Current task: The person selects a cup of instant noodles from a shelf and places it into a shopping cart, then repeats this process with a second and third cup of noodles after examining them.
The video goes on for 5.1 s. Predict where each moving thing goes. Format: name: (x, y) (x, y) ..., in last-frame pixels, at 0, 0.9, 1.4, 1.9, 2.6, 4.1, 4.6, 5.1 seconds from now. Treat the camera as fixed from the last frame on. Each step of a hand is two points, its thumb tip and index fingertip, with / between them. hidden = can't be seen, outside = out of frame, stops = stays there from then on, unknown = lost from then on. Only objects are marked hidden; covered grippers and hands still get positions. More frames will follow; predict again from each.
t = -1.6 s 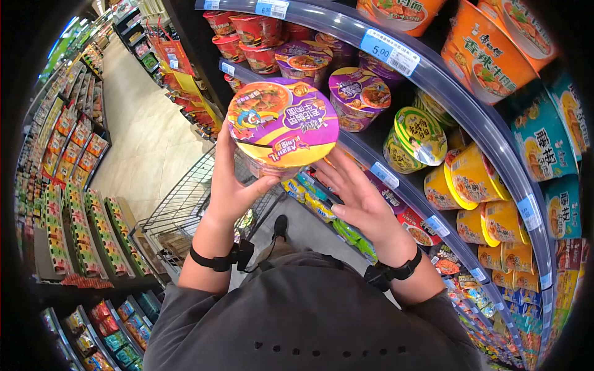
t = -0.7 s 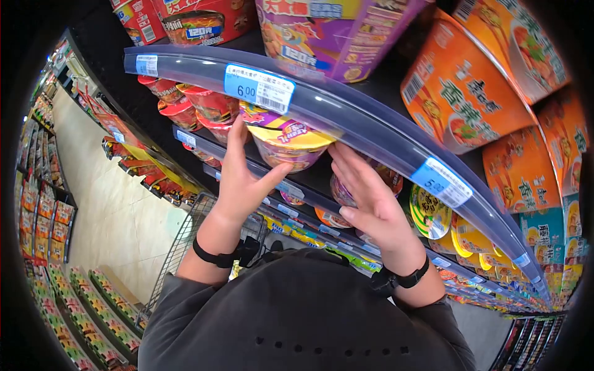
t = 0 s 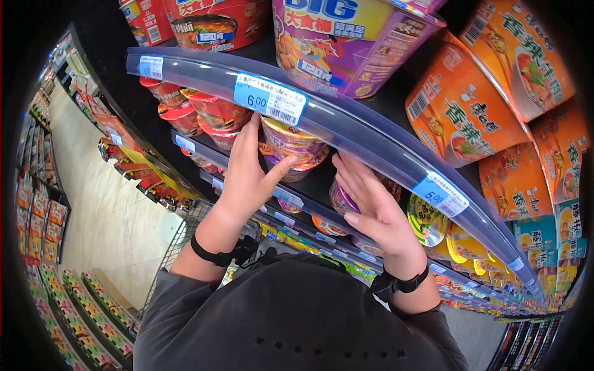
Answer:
purple instant noodle cup: (293, 143) (296, 126) stops
purple instant noodle cup: hidden (226, 300) (226, 300) (226, 300) (226, 300) (212, 299) (188, 317) (174, 342)
left hand: (295, 161)/(258, 110) (236, 322)/(211, 311) (192, 355)/(170, 349) outside/(151, 370) (173, 344)/(165, 337) (206, 303)/(206, 301) (180, 322)/(176, 317) (164, 350)/(156, 339)
right hand: (346, 221)/(346, 153) (356, 315)/(342, 305) (305, 332)/(290, 326) (217, 352)/(209, 348) (201, 318)/(202, 317) (218, 301)/(222, 303) (198, 315)/(202, 317) (188, 338)/(189, 338)

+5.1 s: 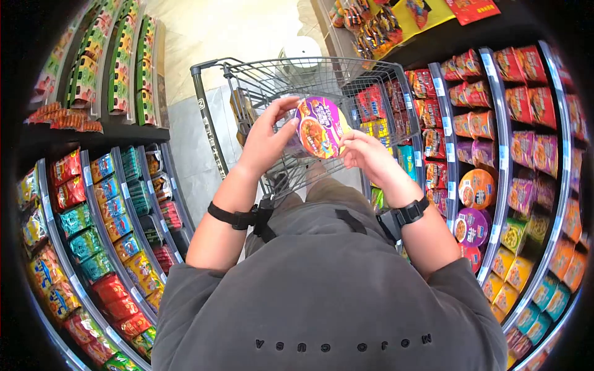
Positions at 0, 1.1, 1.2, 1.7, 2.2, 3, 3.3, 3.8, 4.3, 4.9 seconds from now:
purple instant noodle cup: (318, 128) (480, 226) (485, 234) (511, 255) (540, 248) (542, 209) (537, 205) stops
left hand: (296, 121)/(297, 101) (475, 233)/(481, 178) (483, 244)/(491, 190) (496, 264)/(512, 230) (524, 255)/(539, 223) (528, 207)/(543, 180) (529, 208)/(543, 181) (511, 208)/(528, 191) (488, 213)/(503, 196) (430, 185)/(445, 156)
right hand: (346, 142)/(340, 144) (485, 255)/(486, 233) (487, 259)/(488, 238) (494, 282)/(504, 257) (517, 282)/(528, 252) (532, 243)/(542, 229) (534, 248)/(541, 231) (511, 278)/(516, 263) (483, 281)/(485, 270) (469, 269)/(468, 257)

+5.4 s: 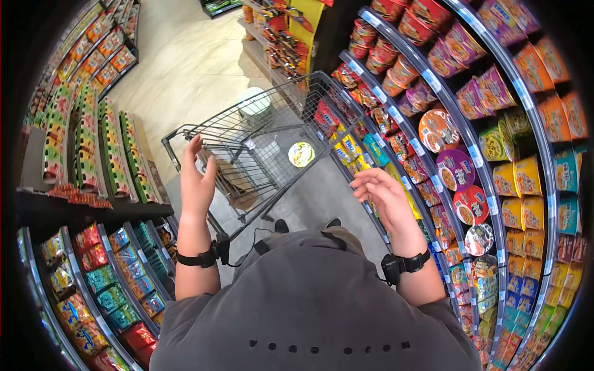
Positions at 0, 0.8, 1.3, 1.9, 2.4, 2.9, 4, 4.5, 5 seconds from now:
green instant noodle cup: (301, 154) (301, 154) (301, 154) (301, 153) (295, 151) (266, 149) (298, 144) (400, 144) (480, 163)
left hand: (211, 157)/(198, 136) (199, 163)/(189, 148) (250, 147)/(245, 139) (295, 159)/(291, 156) (286, 152)/(284, 149) (251, 147)/(250, 139) (292, 169)/(283, 111) (405, 165)/(392, 105) (482, 188)/(480, 138)
right hand: (370, 185)/(358, 175) (325, 159)/(317, 157) (318, 125)/(313, 127) (303, 149)/(303, 154) (299, 149)/(298, 154) (279, 147)/(280, 156) (344, 146)/(326, 148) (445, 185)/(433, 159) (495, 222)/(494, 187)

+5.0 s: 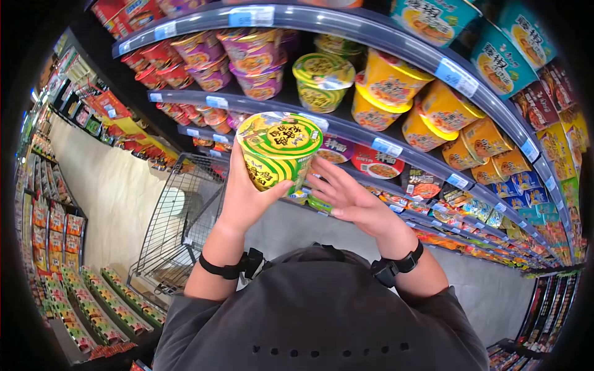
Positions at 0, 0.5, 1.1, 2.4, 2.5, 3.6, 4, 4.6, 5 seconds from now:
green instant noodle cup: (278, 151) (319, 109) (326, 64) (327, 57) stops
gray wire shopping cart: (181, 223) (181, 223) (181, 223) (181, 223) (181, 223) (191, 228) (198, 233) (209, 247) (216, 252)
left hand: (291, 185)/(248, 132) (326, 158)/(280, 99) (332, 96)/(294, 49) (282, 147)/(259, 110) (262, 168)/(243, 136) (223, 285)/(207, 271) (235, 294)/(217, 278) (255, 315)/(235, 299) (262, 320)/(244, 307)
right hand: (334, 214)/(317, 159) (384, 182)/(361, 123) (376, 128)/(358, 81) (419, 210)/(399, 180) (410, 214)/(390, 189) (333, 333)/(323, 314) (330, 359)/(322, 343) (392, 363)/(385, 350) (417, 361)/(411, 350)

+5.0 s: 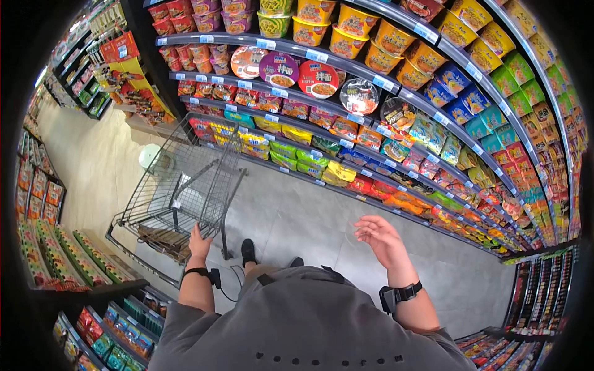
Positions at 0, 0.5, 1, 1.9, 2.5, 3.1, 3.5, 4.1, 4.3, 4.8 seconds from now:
gray wire shopping cart: (181, 195) (188, 202) (198, 200) (196, 191) (199, 187) (201, 183) (206, 181) (201, 194) stops
left hand: (211, 239)/(195, 221) (222, 246)/(206, 227) (235, 251)/(216, 226) (239, 242)/(219, 216) (236, 237)/(220, 215) (236, 203)/(229, 198) (258, 168)/(251, 163) (269, 116)/(263, 105) (272, 84)/(270, 69) (296, 19)/(295, 4)
right hand: (373, 231)/(362, 218) (384, 243)/(373, 230) (386, 246)/(373, 232) (376, 230)/(363, 216) (347, 186)/(334, 174) (358, 154)/(346, 146) (389, 131)/(378, 125) (379, 98)/(367, 92) (370, 78)/(357, 67) (344, 35)/(334, 20)

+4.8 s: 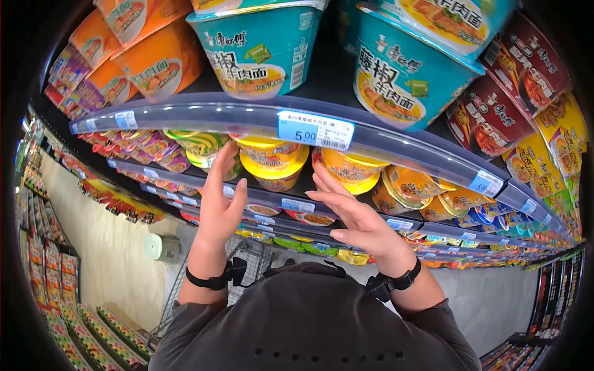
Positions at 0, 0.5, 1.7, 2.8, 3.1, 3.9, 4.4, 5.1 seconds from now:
yellow instant noodle cup: (270, 151) (266, 150) (299, 316) outside (191, 359) (232, 322) (229, 318) (209, 338)
left hand: (241, 180)/(230, 143) (246, 177)/(231, 133) (291, 344)/(273, 318) outside outside/(190, 361) (239, 331)/(241, 331) (234, 331)/(236, 329) (198, 360)/(194, 353)
right hand: (333, 238)/(310, 196) (312, 220)/(290, 176) (344, 322)/(321, 294) outside/(207, 364) (204, 358)/(203, 346) (226, 316)/(230, 316) (235, 312)/(239, 311) (238, 297)/(237, 295)

